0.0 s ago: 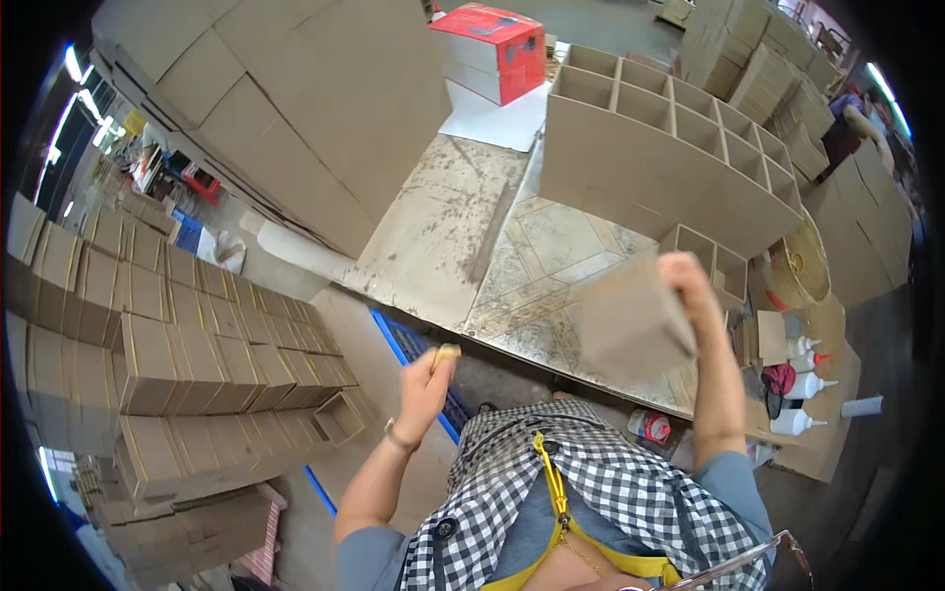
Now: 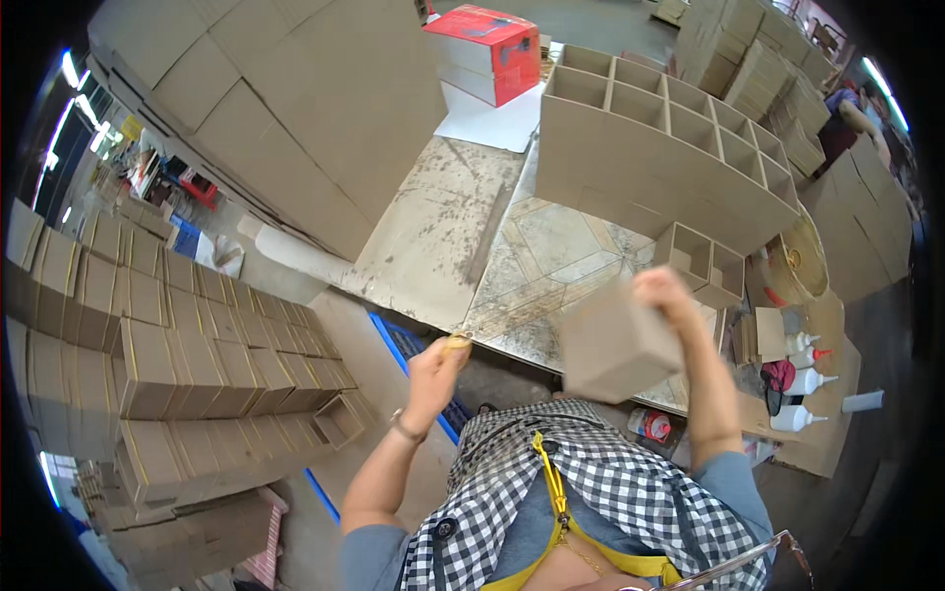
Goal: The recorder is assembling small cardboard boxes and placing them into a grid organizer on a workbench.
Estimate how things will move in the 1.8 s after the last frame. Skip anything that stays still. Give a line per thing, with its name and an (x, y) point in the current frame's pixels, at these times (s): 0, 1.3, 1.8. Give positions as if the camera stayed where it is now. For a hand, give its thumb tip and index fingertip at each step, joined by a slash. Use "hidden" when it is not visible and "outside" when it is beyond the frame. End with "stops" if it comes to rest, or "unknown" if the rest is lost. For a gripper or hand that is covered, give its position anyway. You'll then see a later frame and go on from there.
small brown cardboard box: (620, 340) (588, 381) (632, 274)
yellow rubber bands: (458, 343) (554, 326) (479, 294)
left hand: (463, 349)/(470, 351) (556, 330)/(552, 327) (493, 295)/(496, 304)
right hand: (638, 293)/(636, 298) (592, 330)/(574, 324) (636, 283)/(640, 279)

